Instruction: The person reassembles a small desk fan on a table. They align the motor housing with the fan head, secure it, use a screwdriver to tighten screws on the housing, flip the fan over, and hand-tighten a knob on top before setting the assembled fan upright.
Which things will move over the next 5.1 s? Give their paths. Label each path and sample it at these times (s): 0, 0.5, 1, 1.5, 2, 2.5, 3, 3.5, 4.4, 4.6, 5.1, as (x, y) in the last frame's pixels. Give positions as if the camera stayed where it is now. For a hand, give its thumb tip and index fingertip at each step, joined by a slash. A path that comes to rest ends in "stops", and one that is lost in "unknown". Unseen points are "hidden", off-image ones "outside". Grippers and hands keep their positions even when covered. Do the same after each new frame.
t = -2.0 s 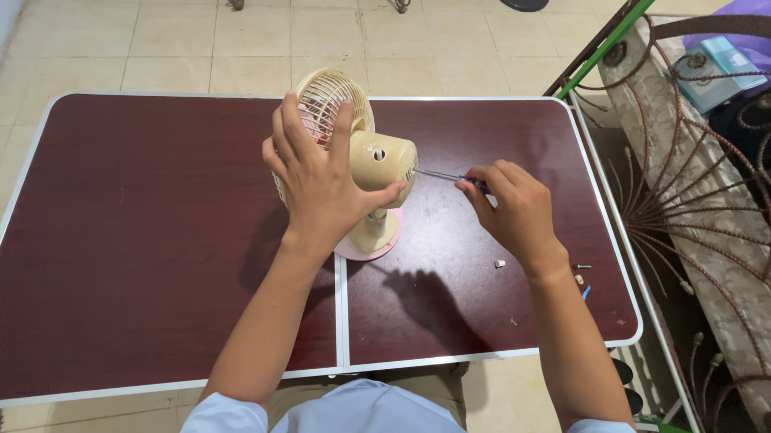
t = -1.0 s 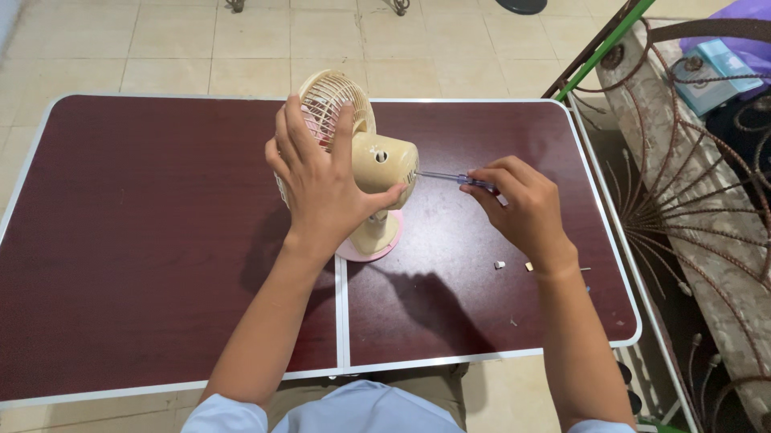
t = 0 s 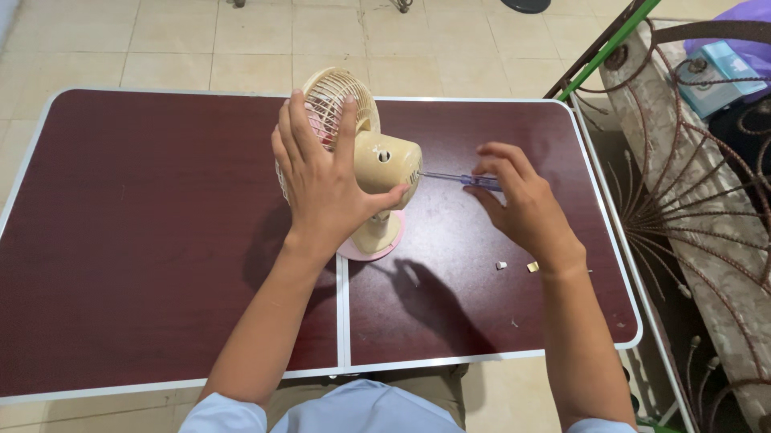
blue-handled screwdriver: (465, 179) (466, 178) (466, 179) (465, 179) (466, 180) (467, 181) (465, 184) (462, 186) (471, 188) (477, 185) (499, 194)
left hand: (403, 190)/(351, 99) (402, 188)/(353, 98) (402, 188)/(354, 98) (402, 189)/(354, 99) (401, 189)/(355, 98) (402, 187)/(357, 98) (401, 185)/(357, 97) (401, 189)/(356, 98) (403, 195)/(349, 105) (420, 200)/(373, 109) (474, 242)/(461, 167)
right hand: (466, 191)/(480, 173) (461, 188)/(478, 174) (462, 184)/(477, 176) (464, 185)/(475, 175) (464, 186)/(473, 176) (466, 189)/(475, 178) (461, 193)/(475, 179) (456, 201)/(475, 177) (477, 196)/(480, 189) (479, 192)/(486, 181) (500, 203)/(507, 192)

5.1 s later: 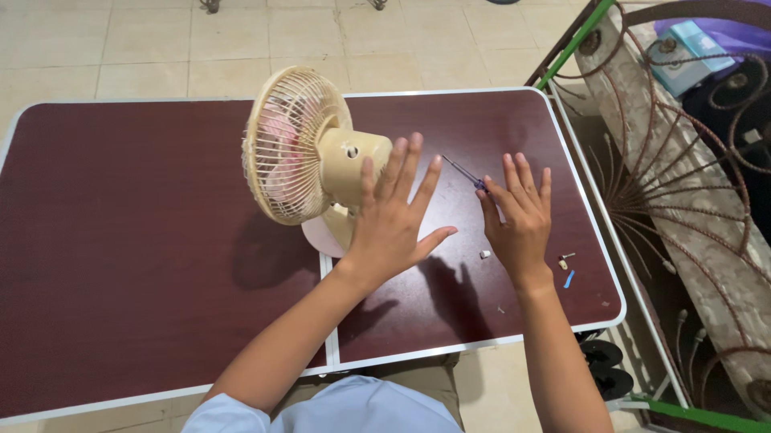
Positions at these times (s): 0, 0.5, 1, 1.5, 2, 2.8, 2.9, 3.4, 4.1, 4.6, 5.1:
cream and pink desk fan: (320, 161) (320, 161) (320, 161) (320, 161) (320, 161) (320, 161) (320, 161) (320, 161) (331, 158) (344, 156) (354, 159)
blue-handled screwdriver: (477, 183) (494, 203) (503, 228) (498, 234) (501, 236) (507, 239) stops
left hand: (456, 232)/(437, 158) (463, 255)/(474, 193) (464, 275)/(474, 217) (456, 273)/(464, 223) (449, 270)/(457, 222) (395, 270)/(408, 234) (386, 272)/(400, 241) (342, 262)/(348, 228) (351, 256)/(346, 212) (361, 253)/(357, 211) (365, 250)/(362, 212)
right hand: (480, 192)/(486, 180) (495, 212)/(500, 203) (501, 236)/(507, 231) (499, 242)/(505, 237) (500, 239)/(508, 231) (440, 225)/(448, 208) (436, 226)/(444, 209) (389, 234)/(398, 211) (363, 210)/(390, 182) (381, 202)/(397, 167) (389, 201)/(398, 174)

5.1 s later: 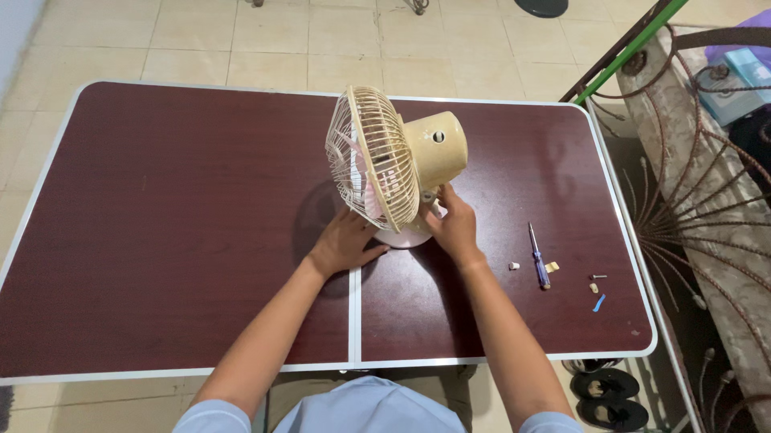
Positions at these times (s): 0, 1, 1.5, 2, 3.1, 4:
cream and pink desk fan: (396, 161) (413, 174) (415, 174) (419, 177) (433, 183) (438, 184)
left hand: (389, 252)/(390, 213) (400, 259)/(385, 216) (395, 252)/(377, 212) (401, 247)/(390, 208) (401, 266)/(385, 223) (449, 283)/(451, 231)
right hand: (417, 205)/(430, 179) (426, 197)/(435, 180) (413, 208)/(430, 189) (414, 205)/(424, 190) (416, 216)/(414, 204) (474, 257)/(483, 228)

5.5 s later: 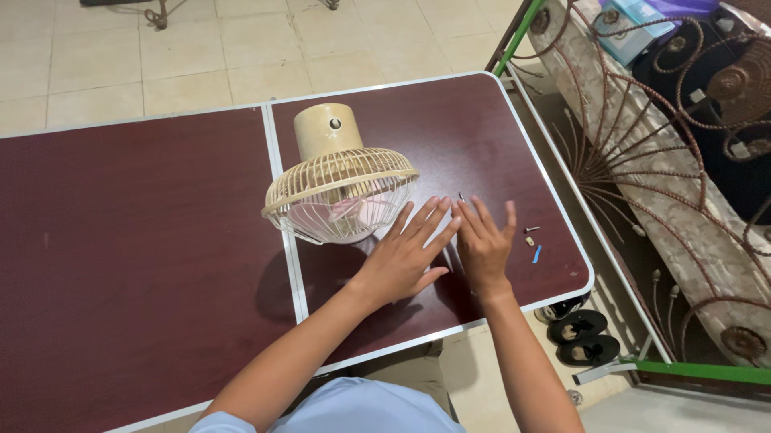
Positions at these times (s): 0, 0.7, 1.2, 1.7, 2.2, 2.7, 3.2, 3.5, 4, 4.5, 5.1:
small white knob: hidden hidden (408, 128) (363, 117) (343, 116) (331, 120) (328, 121) (325, 120) (321, 121) (313, 121) (309, 114)
left hand: (445, 271)/(457, 217) (434, 257)/(447, 199) (411, 242)/(408, 176) (387, 243)/(357, 158) (370, 238)/(326, 155) (368, 237)/(321, 155) (317, 229)/(303, 134) (313, 164)/(309, 94) (341, 174)/(316, 98) (327, 168)/(319, 103) (298, 169)/(313, 111)
right hand: (459, 217)/(455, 205) (452, 181)/(447, 168) (420, 131)/(421, 125) (382, 121)/(382, 112) (372, 123)/(367, 113) (365, 130)/(358, 120) (366, 132)/(356, 117) (366, 132)/(356, 119) (365, 133)/(355, 122) (366, 133)/(355, 119) (395, 125)/(388, 111)

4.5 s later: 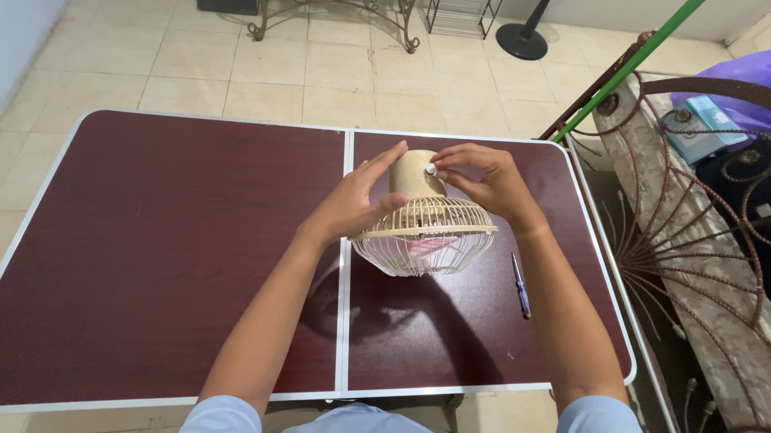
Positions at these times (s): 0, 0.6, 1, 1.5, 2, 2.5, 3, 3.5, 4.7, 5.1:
cream and pink desk fan: (422, 215) (422, 215) (422, 215) (422, 215) (422, 216) (423, 212) (424, 206) (427, 200) (428, 198) (421, 202)
left hand: (405, 203)/(405, 142) (381, 199)/(396, 147) (361, 203)/(382, 155) (323, 244)/(344, 190) (372, 276)/(394, 223) (380, 266)/(382, 225) (384, 255)/(375, 216) (386, 239)/(376, 213) (394, 250)/(377, 214) (430, 296)/(399, 238)
right hand: (441, 178)/(435, 163) (466, 175)/(463, 162) (471, 194)/(471, 174) (456, 233)/(458, 217) (412, 266)/(416, 242) (402, 270)/(413, 239) (399, 270)/(410, 245) (403, 269)/(410, 244) (416, 259)/(422, 241) (459, 257)/(464, 239)

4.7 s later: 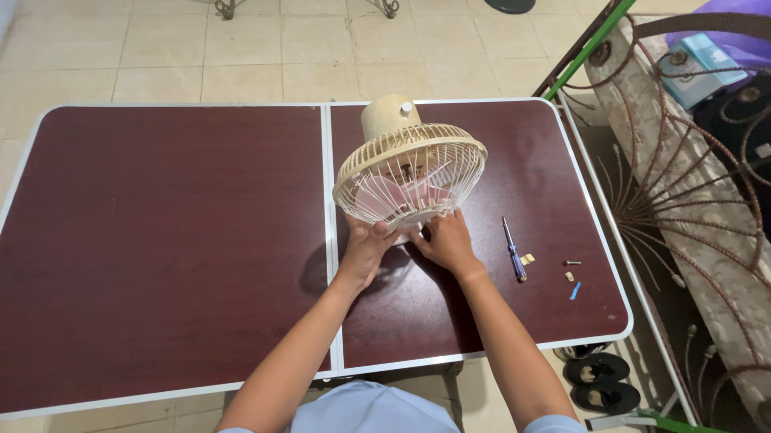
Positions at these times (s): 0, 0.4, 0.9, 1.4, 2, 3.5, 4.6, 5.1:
left hand: (382, 225)/(364, 191) (424, 269)/(389, 213) (448, 273)/(417, 207) (467, 283)/(444, 203) (474, 302)/(466, 225) (437, 296)/(426, 228) (380, 269)/(361, 205) (376, 266)/(356, 204)
right hand: (409, 232)/(413, 213) (451, 227)/(455, 208) (485, 242)/(490, 224) (511, 255)/(516, 241) (527, 260)/(533, 256) (526, 246)/(531, 243) (407, 222)/(409, 206) (396, 217)/(401, 196)

